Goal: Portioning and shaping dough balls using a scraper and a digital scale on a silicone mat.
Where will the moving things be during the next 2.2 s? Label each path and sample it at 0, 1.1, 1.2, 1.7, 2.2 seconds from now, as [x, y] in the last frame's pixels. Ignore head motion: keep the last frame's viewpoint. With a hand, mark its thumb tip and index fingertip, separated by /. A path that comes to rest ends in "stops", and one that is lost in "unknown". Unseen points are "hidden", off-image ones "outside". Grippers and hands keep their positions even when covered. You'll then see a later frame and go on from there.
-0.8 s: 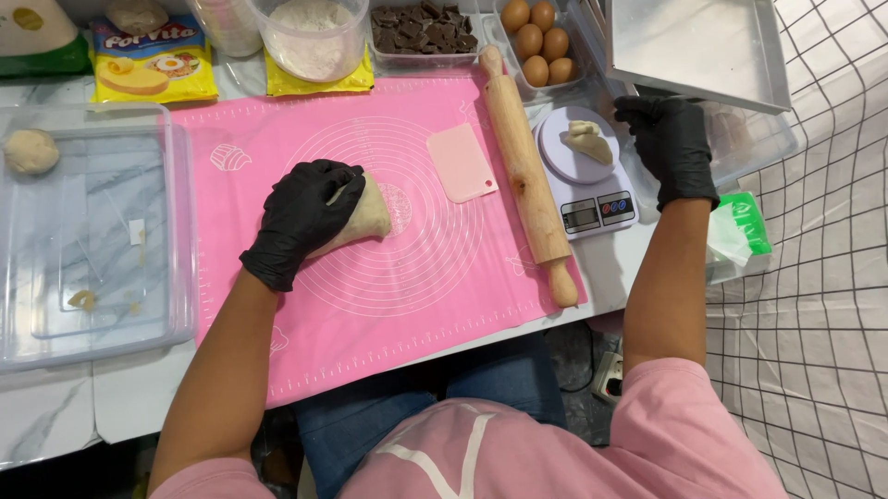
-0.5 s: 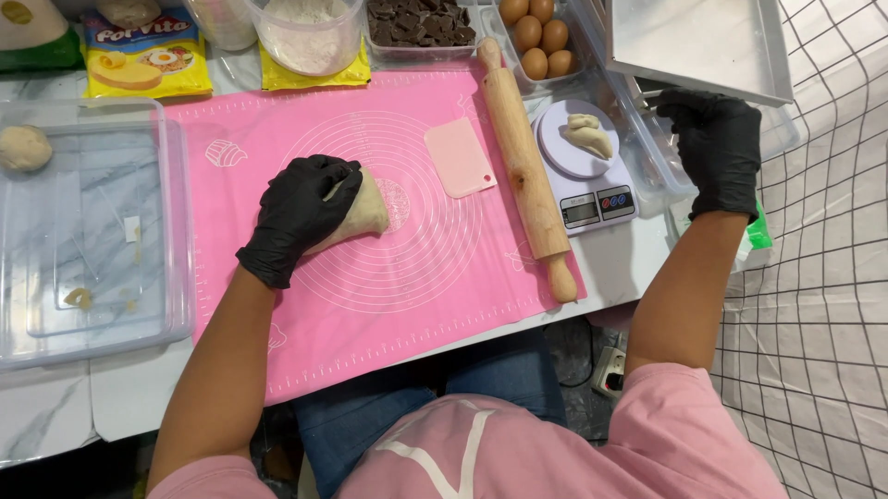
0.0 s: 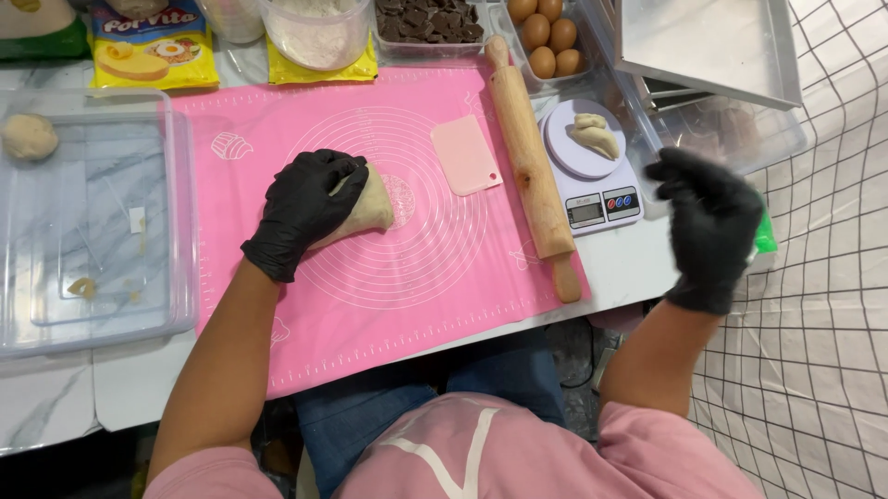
pink plastic dough scraper: [465, 155] [462, 143] [457, 144] [428, 159] [407, 167]
left hand: [360, 171]/[362, 177] [371, 173]/[363, 169] [371, 175]/[363, 170] [368, 171]/[364, 156] [369, 169]/[362, 155]
right hand: [675, 181]/[666, 152] [447, 166]/[461, 123] [443, 152]/[465, 109] [418, 154]/[445, 113] [405, 172]/[416, 107]

